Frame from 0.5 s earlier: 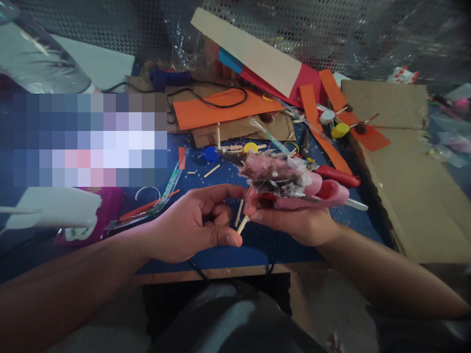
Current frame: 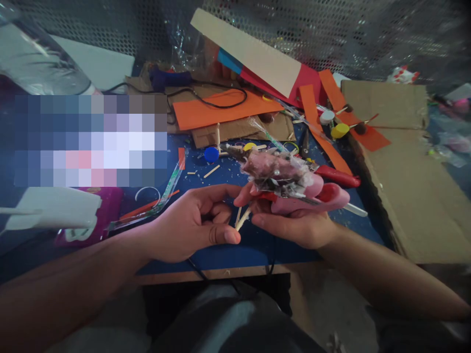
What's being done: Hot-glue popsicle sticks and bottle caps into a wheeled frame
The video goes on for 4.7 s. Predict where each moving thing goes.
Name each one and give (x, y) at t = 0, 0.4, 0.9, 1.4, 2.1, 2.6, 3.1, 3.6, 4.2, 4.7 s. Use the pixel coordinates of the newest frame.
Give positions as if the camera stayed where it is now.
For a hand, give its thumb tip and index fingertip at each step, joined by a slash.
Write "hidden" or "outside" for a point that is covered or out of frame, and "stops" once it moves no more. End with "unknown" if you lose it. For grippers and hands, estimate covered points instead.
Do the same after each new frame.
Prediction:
pink hot glue gun: (286, 178) (289, 185) (298, 187) (299, 189) (301, 191) (307, 189) (300, 196) (300, 191) (301, 190) (301, 208)
thin wooden stick piece: (243, 219) (242, 225) (241, 217) (238, 204) (242, 207) (243, 212) (241, 206) (241, 205) (242, 208) hidden
left hand: (249, 243)/(247, 208) (253, 247)/(233, 221) (250, 239)/(242, 210) (246, 236)/(240, 189) (254, 240)/(247, 191) (251, 245)/(250, 194) (256, 242)/(241, 197) (253, 242)/(243, 195) (252, 240)/(245, 196) unknown
right hand: (243, 222)/(238, 207) (240, 222)/(244, 223) (241, 225)/(236, 213) unknown

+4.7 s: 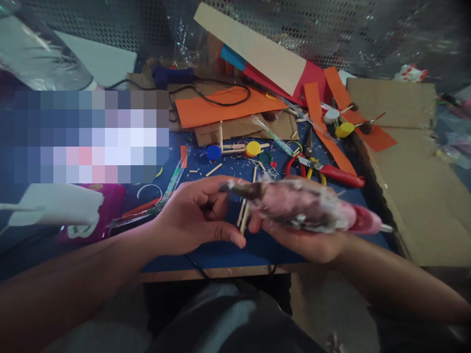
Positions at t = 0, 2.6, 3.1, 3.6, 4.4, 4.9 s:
pink hot glue gun: (305, 208) hidden hidden hidden (300, 203) (289, 203)

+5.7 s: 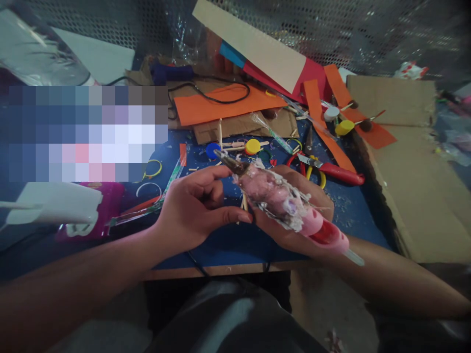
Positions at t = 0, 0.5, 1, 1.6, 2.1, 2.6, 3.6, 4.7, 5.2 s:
pink hot glue gun: (281, 201) (289, 210) (311, 186) (287, 212) (287, 212) (297, 196) (283, 201) (295, 203) (298, 188)
left hand: (262, 216)/(225, 204) (259, 213)/(240, 185) (258, 223)/(247, 183) (260, 223)/(227, 209) (263, 223)/(236, 201) (263, 226)/(217, 212) (263, 225)/(233, 204) (265, 228)/(240, 205) (262, 230)/(236, 218)
right hand: (247, 205)/(256, 205) (246, 222)/(257, 210) (254, 193)/(257, 198) (254, 210)/(256, 206) (250, 212)/(255, 207) (253, 199)/(259, 202) (243, 211)/(250, 204) (246, 219)/(256, 202) (240, 206)/(255, 201)

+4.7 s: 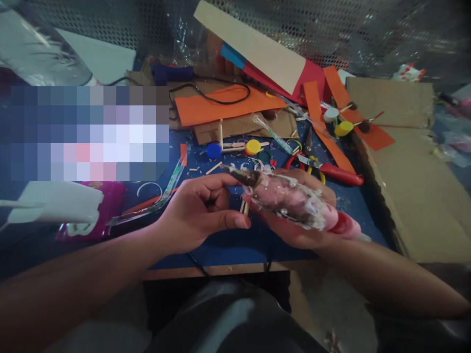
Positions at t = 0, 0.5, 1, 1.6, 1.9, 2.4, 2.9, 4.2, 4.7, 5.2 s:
pink hot glue gun: (296, 203) (299, 188) (310, 169) (308, 184) (293, 202) (288, 203) (289, 205) (309, 166) (294, 192) (292, 199)
left hand: (267, 227)/(241, 204) (264, 229)/(238, 217) (250, 226)/(257, 189) (258, 236)/(259, 202) (267, 237)/(239, 223) (263, 231)/(232, 222) (261, 224)/(226, 222) (256, 219)/(259, 189) (256, 222)/(242, 210) (243, 210)/(234, 218)
right hand: (247, 219)/(257, 202) (242, 205)/(256, 201) (256, 182)/(253, 183) (249, 201)/(258, 196) (249, 212)/(261, 208) (248, 214)/(253, 209) (249, 213)/(255, 203) (255, 178)/(255, 175) (246, 203)/(247, 191) (251, 207)/(255, 195)

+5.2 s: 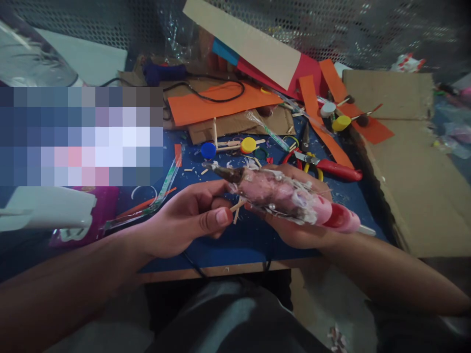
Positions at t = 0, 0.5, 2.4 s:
pink hot glue gun: (287, 198) (311, 163) (295, 173)
left hand: (234, 212)/(227, 219) (232, 224)/(254, 190) (235, 216)/(256, 187)
right hand: (246, 207)/(249, 195) (253, 180)/(258, 174) (242, 187)/(241, 180)

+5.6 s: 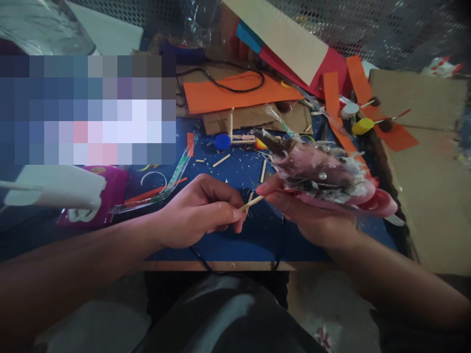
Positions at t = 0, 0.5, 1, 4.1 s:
pink hot glue gun: (324, 176) hidden hidden (327, 186)
left hand: (244, 217)/(239, 236) (245, 215)/(237, 240) (248, 218)/(230, 242) (247, 216)/(216, 223)

